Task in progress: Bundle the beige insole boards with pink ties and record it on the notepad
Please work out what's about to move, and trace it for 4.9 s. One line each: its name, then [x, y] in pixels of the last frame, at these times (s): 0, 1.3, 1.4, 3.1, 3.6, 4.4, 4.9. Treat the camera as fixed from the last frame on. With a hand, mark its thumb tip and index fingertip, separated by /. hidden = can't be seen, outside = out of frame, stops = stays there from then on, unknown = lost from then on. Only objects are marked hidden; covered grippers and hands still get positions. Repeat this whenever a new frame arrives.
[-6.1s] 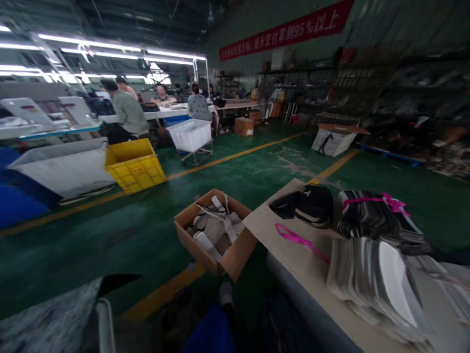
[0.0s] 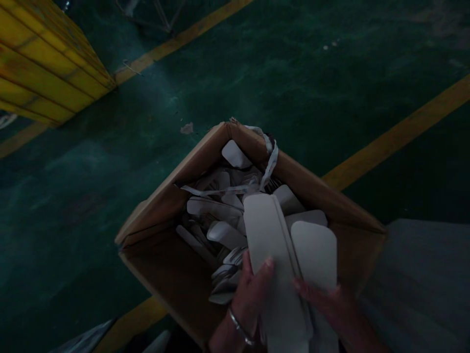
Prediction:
stack of beige insole boards: [283, 275] [231, 260] [233, 262] [201, 307] [190, 308] [190, 300] [236, 240]
left hand: [270, 259]/[267, 248] [221, 254]/[219, 250] [225, 251]/[222, 244] [195, 313]/[192, 316] [191, 329]/[193, 325] [191, 316]/[193, 313] [245, 261]/[243, 256]

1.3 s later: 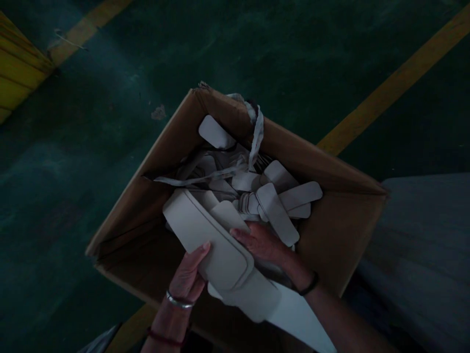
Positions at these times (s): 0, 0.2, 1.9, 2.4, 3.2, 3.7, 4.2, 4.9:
stack of beige insole boards: [220, 253] [222, 255] [196, 308] [186, 309] [183, 303] [229, 228] [227, 227] hidden
left hand: [210, 246]/[210, 241] [215, 241]/[213, 234] [191, 313]/[190, 315] [188, 330]/[193, 323] [185, 318]/[191, 312] [241, 247]/[239, 241] [239, 245]/[235, 244] unknown

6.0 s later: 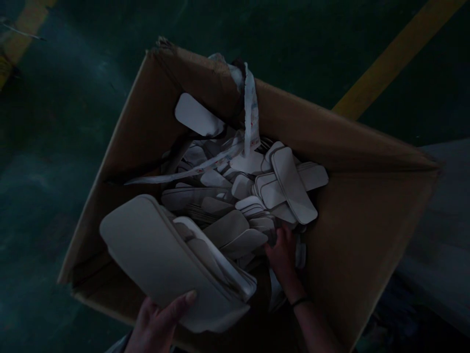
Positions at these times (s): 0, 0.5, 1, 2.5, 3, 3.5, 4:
stack of beige insole boards: [175, 265] [179, 267] [198, 263] outside outside outside outside
left hand: [188, 294]/[189, 276] [197, 295]/[193, 277] [200, 280]/[199, 265] outside outside outside outside
right hand: [265, 239]/[272, 230] [272, 251]/[270, 242] [267, 237]/[278, 223] [271, 336]/[247, 295] outside/[278, 329] unknown

